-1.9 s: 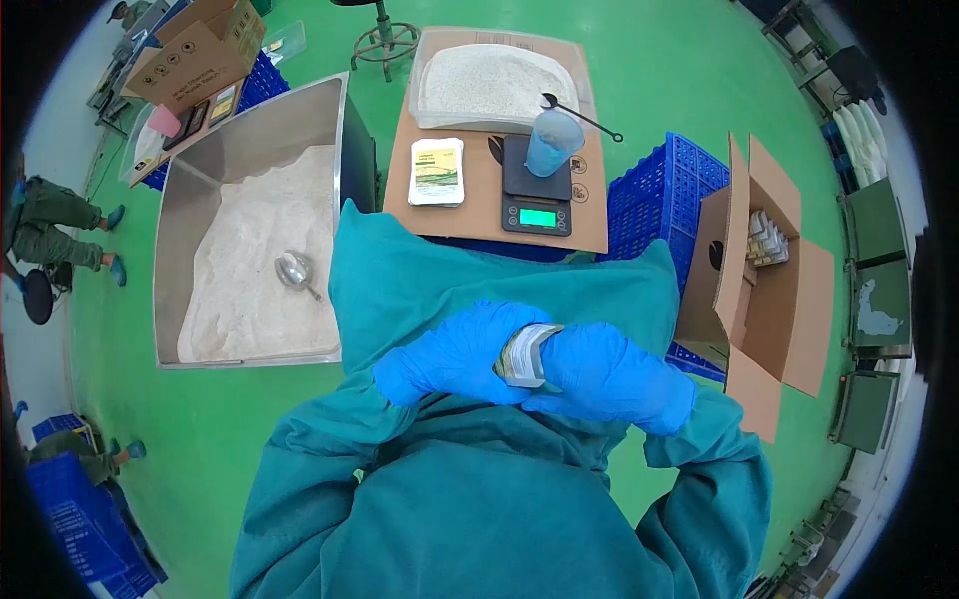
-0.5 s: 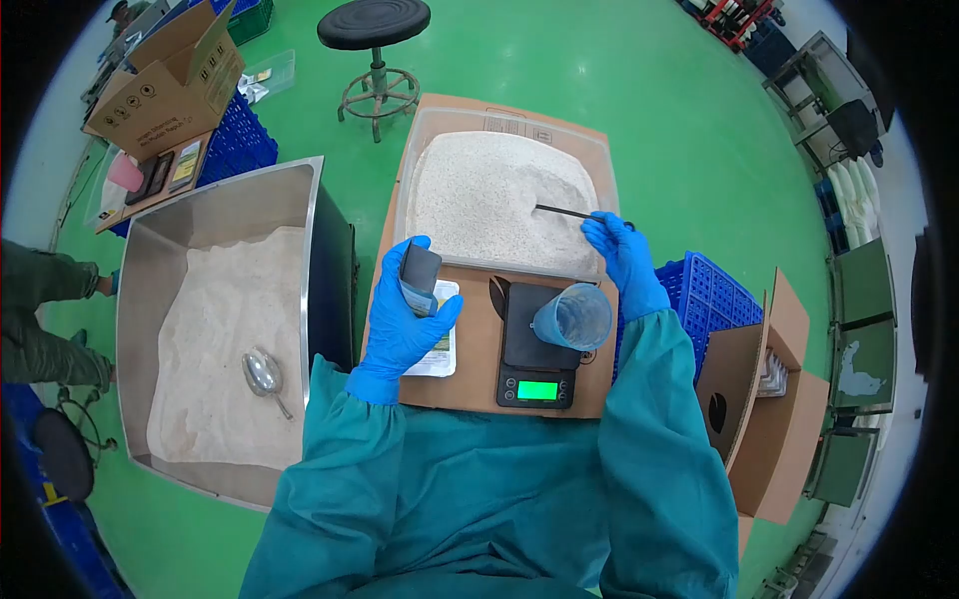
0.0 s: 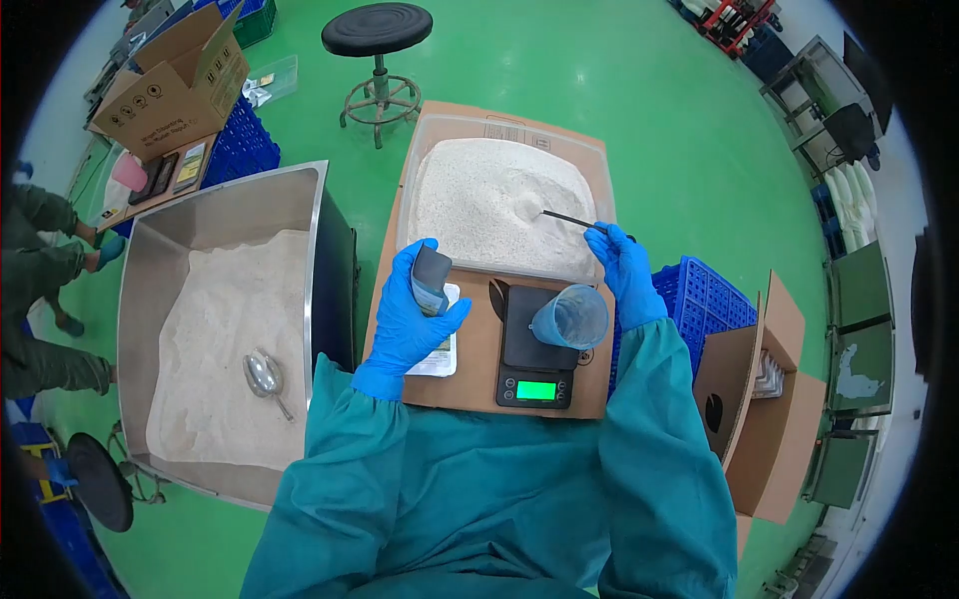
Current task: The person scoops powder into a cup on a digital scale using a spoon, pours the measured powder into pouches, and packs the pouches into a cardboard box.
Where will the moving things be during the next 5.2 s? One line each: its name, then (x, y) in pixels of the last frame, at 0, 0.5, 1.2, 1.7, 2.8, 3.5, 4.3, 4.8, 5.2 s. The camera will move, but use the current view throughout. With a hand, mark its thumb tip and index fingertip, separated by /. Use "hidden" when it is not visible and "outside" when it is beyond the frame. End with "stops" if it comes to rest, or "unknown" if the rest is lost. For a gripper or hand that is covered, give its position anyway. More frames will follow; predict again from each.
small bunch of foil pouches: (430, 280) (440, 286) (435, 286) (419, 301) (416, 298) (414, 288) (410, 283) (446, 359) (412, 320)
black measuring spoon: (574, 222) (589, 225) (631, 226) (638, 331) (605, 238) (535, 238) stops
translucent blue plastic cup: (569, 317) (569, 317) (569, 317) (569, 317) (569, 317) (594, 232) (570, 205) (498, 327) (437, 282)
left hand: (466, 302)/(430, 245) (474, 311)/(435, 247) (468, 312)/(432, 252) (458, 330)/(416, 271) (457, 324)/(414, 264) (449, 315)/(406, 254) (444, 312)/(400, 250) (494, 391)/(460, 303) (468, 332)/(413, 266)
right hand: (613, 225)/(598, 226) (635, 236)/(619, 234) (686, 259)/(670, 251) (697, 369)/(681, 355) (638, 247)/(629, 244) (578, 264)/(616, 213) (588, 230)/(581, 181) (487, 372)/(523, 294) (535, 338)/(522, 318)

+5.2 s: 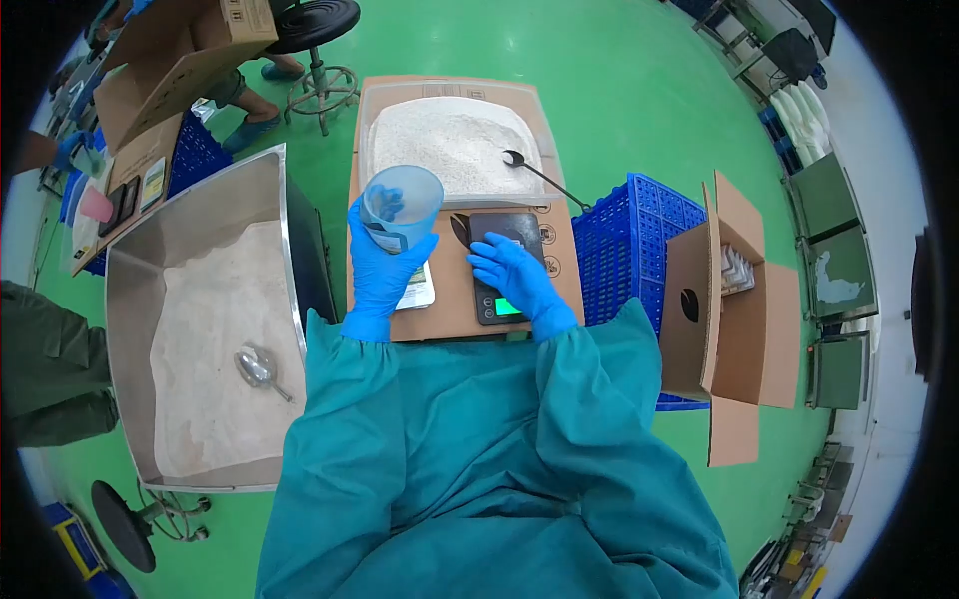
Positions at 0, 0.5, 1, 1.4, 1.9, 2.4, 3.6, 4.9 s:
small bunch of foil pouches: (385, 237) (399, 236) (406, 236) (408, 236) (423, 247) (438, 259) (408, 233) (528, 319)
translucent blue plastic cup: (402, 205) (418, 206) (424, 205) (425, 206) (449, 221) (474, 237) (525, 230) (526, 230)
left hand: (436, 236)/(379, 192) (447, 240)/(394, 191) (451, 241)/(402, 192) (453, 243)/(404, 194) unknown
right hand: (499, 248)/(484, 236) (501, 232)/(490, 218) (515, 228)/(503, 223) (507, 233)/(490, 226) (511, 214)/(493, 212) (496, 264)/(533, 191) (519, 255)/(563, 205) (532, 315)/(542, 315)

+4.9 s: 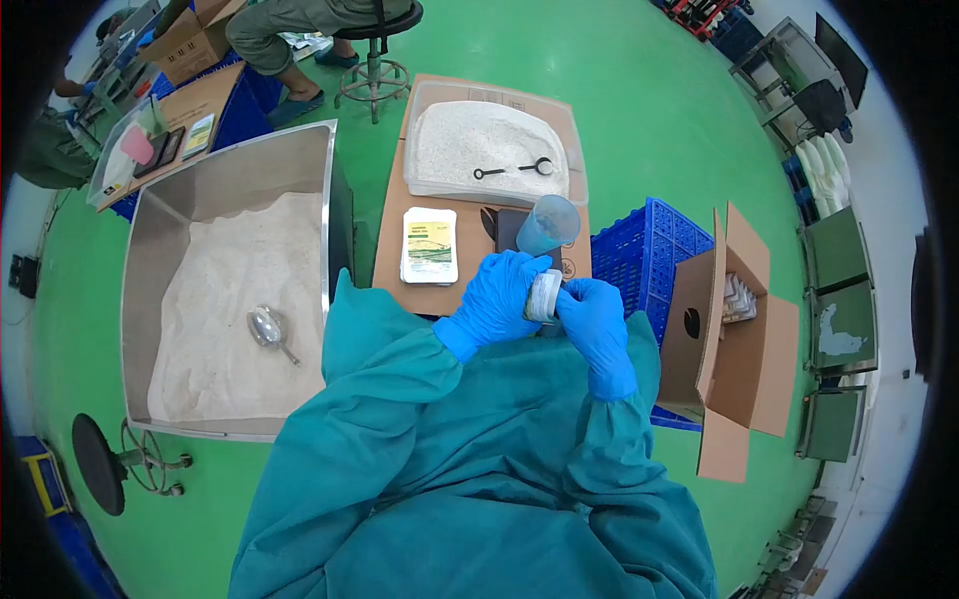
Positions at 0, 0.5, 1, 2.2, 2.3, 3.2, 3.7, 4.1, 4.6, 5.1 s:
small bunch of foil pouches: (544, 297) (483, 281) (370, 211) (379, 143) (373, 119) (396, 88) hidden hidden hidden (341, 229)
black measuring spoon: (512, 169) (512, 169) (512, 169) (512, 169) (512, 169) (541, 155) (525, 156) (527, 181) (521, 192) (529, 187)
translucent blue plastic cup: (548, 226) (548, 226) (548, 226) (548, 226) (548, 226) (593, 191) (599, 173) (604, 187) (597, 199) (604, 198)
black digital scale: (517, 244) (517, 244) (517, 244) (517, 244) (517, 244) (572, 204) (585, 192) (596, 208) (592, 222) (595, 221)
clear plastic tub of powder: (490, 145) (490, 145) (490, 145) (490, 145) (490, 145) (501, 149) (475, 161) (477, 189) (475, 199) (477, 190)
stack of yellow-labelled pouches: (429, 246) (429, 246) (429, 246) (429, 246) (429, 246) (499, 245) (540, 264) (564, 287) (553, 301) (556, 295)
flat cardboard sheet: (479, 210) (479, 210) (479, 210) (479, 210) (479, 210) (524, 211) (529, 215) (549, 235) (544, 246) (561, 248)
blue plastic crate: hidden (512, 332) (512, 332) (512, 332) (512, 332) hidden hidden hidden (437, 319) (448, 311)
left hand: (545, 318)/(548, 261) (499, 300)/(484, 250) (391, 210)/(376, 216) (399, 143)/(389, 144) (391, 117)/(383, 119) (401, 83)/(413, 89) (341, 145)/(351, 141) (325, 204)/(344, 196) (322, 221)/(341, 219) (363, 252)/(348, 237)
right hand: (549, 291)/(557, 296) (581, 313)/(570, 330) (575, 319)/(551, 327) (625, 268)/(606, 260) (614, 277)/(600, 273) (591, 283)/(589, 284) (622, 240)/(606, 240) (628, 240)/(615, 249) (626, 252)/(610, 260) (624, 255)/(627, 259)

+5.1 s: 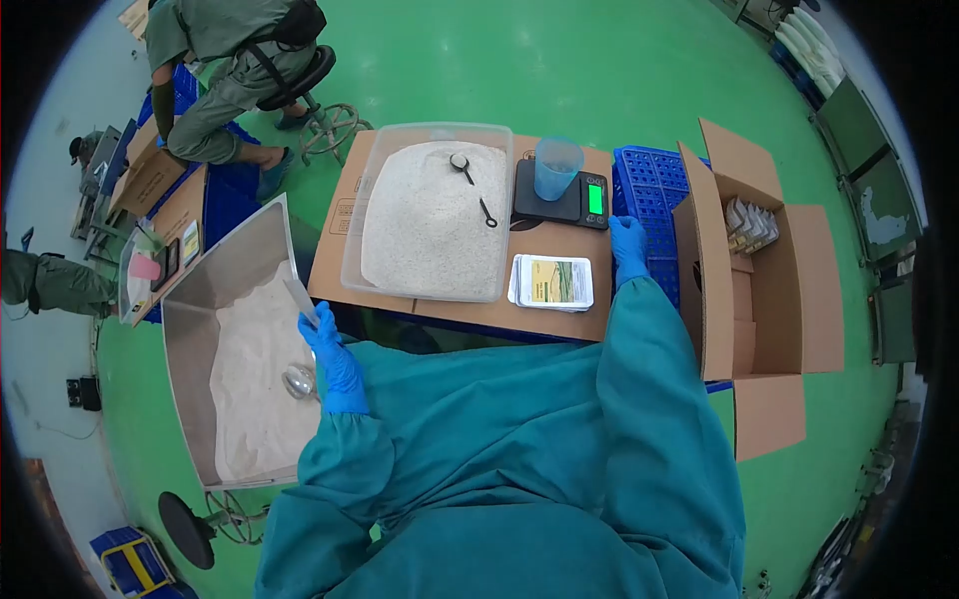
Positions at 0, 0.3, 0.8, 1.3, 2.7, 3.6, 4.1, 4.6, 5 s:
small bunch of foil pouches: (301, 299) (301, 240) (282, 237) (245, 271) (293, 228) (288, 227) (339, 216) (347, 228) (348, 235)
translucent blue plastic cup: (556, 168) (556, 168) (556, 168) (556, 168) (556, 168) (569, 166) (579, 205) (582, 221) (582, 219)
black digital scale: (562, 195) (562, 195) (562, 195) (562, 195) (562, 195) (565, 192) (564, 242) (562, 256) (564, 258)
stack of yellow-labelled pouches: (551, 282) (550, 282) (555, 296) (404, 268) (333, 249) stops
left hand: (324, 313)/(312, 303) (338, 247)/(307, 233) (304, 235)/(291, 232) (265, 270)/(263, 265) (306, 237)/(293, 237) (309, 232)/(297, 228) (356, 233)/(338, 227) (359, 245)/(344, 237) (357, 250)/(348, 243)
right hand: (610, 216)/(617, 220) (561, 276)/(571, 239) (549, 309)/(557, 274) (375, 277)/(382, 259) (467, 237)/(467, 226) (571, 224)/(590, 156) (549, 265)/(597, 217) (535, 262)/(609, 247) (509, 277)/(523, 264)

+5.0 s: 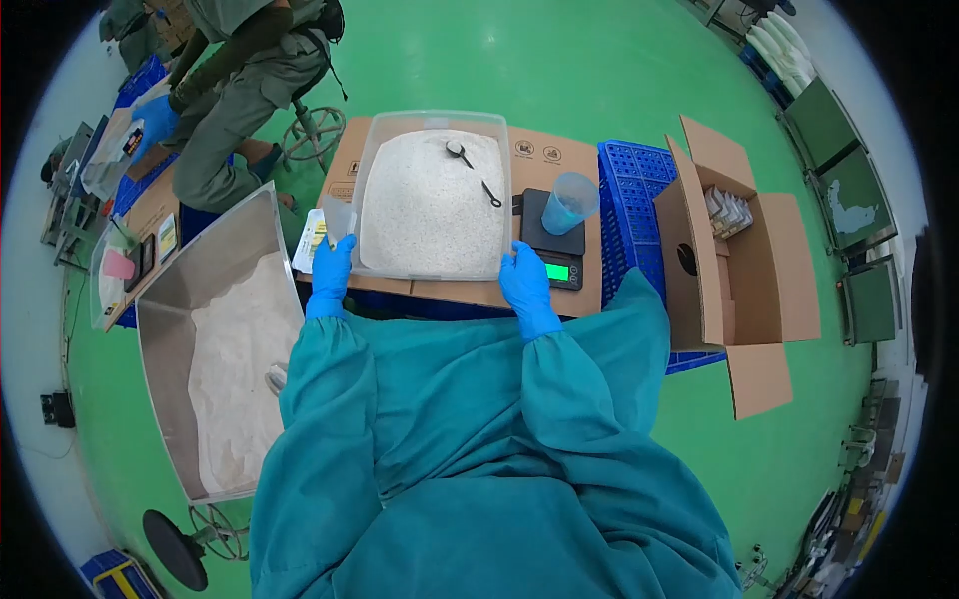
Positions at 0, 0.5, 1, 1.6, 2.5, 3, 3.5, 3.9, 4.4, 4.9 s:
small bunch of foil pouches: (339, 220) (336, 228) (344, 223) (309, 219) (322, 221) (338, 256) (336, 249) stops
translucent blue plastic cup: (569, 204) (569, 204) (569, 204) (569, 202) (571, 220) (571, 220) (572, 218) (595, 196) (600, 199) (572, 212)
left hand: (348, 235)/(337, 229) (347, 246)/(337, 240) (355, 242)/(345, 238) (331, 229)/(325, 223) (357, 237)/(342, 221) (380, 267)/(344, 237) (377, 260)/(341, 233) (377, 253)/(344, 227) (370, 253)/(338, 230) (369, 251)/(342, 227)
right hand: (501, 258)/(513, 246) (507, 279)/(516, 276) (511, 275)/(520, 274) (537, 248)/(605, 229) (576, 261)/(617, 238) (594, 284)/(601, 282) (571, 236)/(611, 176) (591, 201)/(629, 154) (586, 211)/(627, 162) (559, 223)/(598, 175)

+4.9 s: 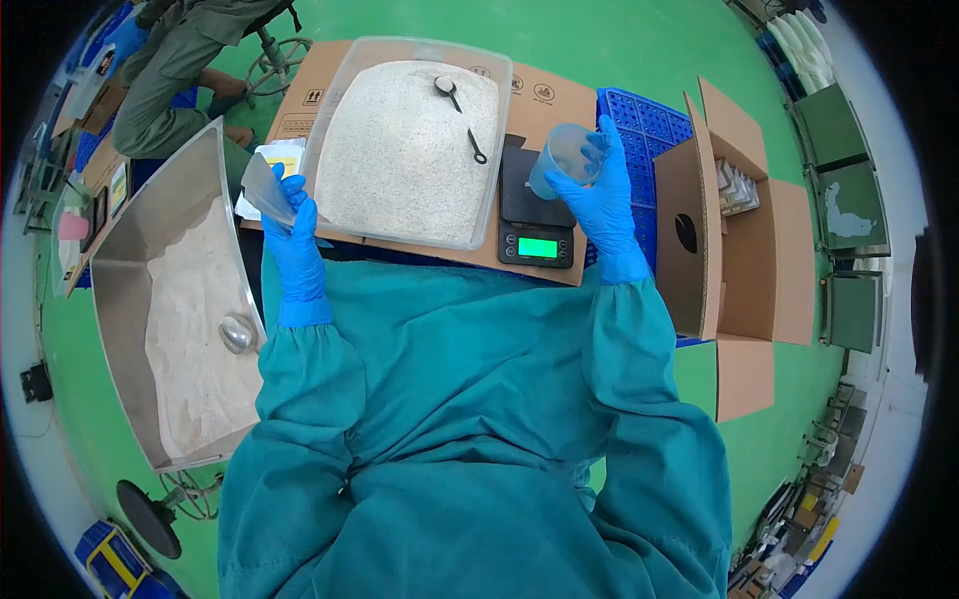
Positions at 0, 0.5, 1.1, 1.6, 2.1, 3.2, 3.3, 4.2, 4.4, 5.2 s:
small bunch of foil pouches: (267, 192) (266, 192) (475, 384) (495, 416) (491, 424) (495, 371) (505, 367) (438, 313) stops
left hand: (308, 199)/(278, 170) (310, 202)/(275, 172) (483, 409)/(465, 326) (501, 432)/(495, 356) (495, 434)/(486, 364) (484, 391)/(502, 331) (496, 386)/(512, 328) (443, 335)/(432, 275) stops
right hand: (549, 174)/(604, 124) (568, 181)/(638, 131) (493, 386)/(486, 364) (517, 437)/(499, 403) (514, 438)/(502, 434) (498, 360)/(496, 352) (509, 346)/(507, 332) (571, 244)/(574, 251) (565, 241)/(574, 251) (563, 241)/(570, 249)

